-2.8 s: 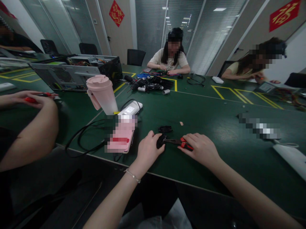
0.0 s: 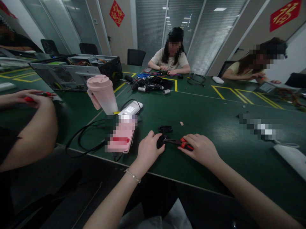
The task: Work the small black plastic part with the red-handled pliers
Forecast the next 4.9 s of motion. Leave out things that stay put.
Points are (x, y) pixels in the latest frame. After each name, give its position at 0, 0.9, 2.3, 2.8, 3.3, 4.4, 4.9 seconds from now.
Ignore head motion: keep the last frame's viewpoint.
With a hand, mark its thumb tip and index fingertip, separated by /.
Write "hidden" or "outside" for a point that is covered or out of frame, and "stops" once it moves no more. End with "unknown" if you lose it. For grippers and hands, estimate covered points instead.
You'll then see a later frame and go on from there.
red-handled pliers: (181, 143) (181, 143) (181, 143) (181, 143) (181, 142) (183, 141) (201, 133)
right hand: (180, 148)/(183, 140) (181, 147)/(184, 140) (181, 148)/(184, 140) (181, 147)/(184, 139) (181, 147)/(184, 140) (182, 146)/(185, 138) (202, 138)/(203, 133)

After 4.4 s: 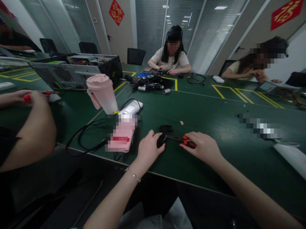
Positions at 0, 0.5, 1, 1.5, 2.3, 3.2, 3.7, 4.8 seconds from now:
red-handled pliers: (184, 141) (201, 133) (200, 123) (194, 124) (182, 137) (180, 139) stops
left hand: (163, 144)/(161, 134) (163, 143)/(161, 134) (165, 145)/(162, 132) (169, 148)/(163, 132) (163, 144)/(162, 133) stops
right hand: (183, 145)/(186, 138) (202, 137)/(203, 132) (198, 128)/(197, 124) (193, 129)/(193, 124) (183, 143)/(183, 134) (181, 144)/(181, 137) stops

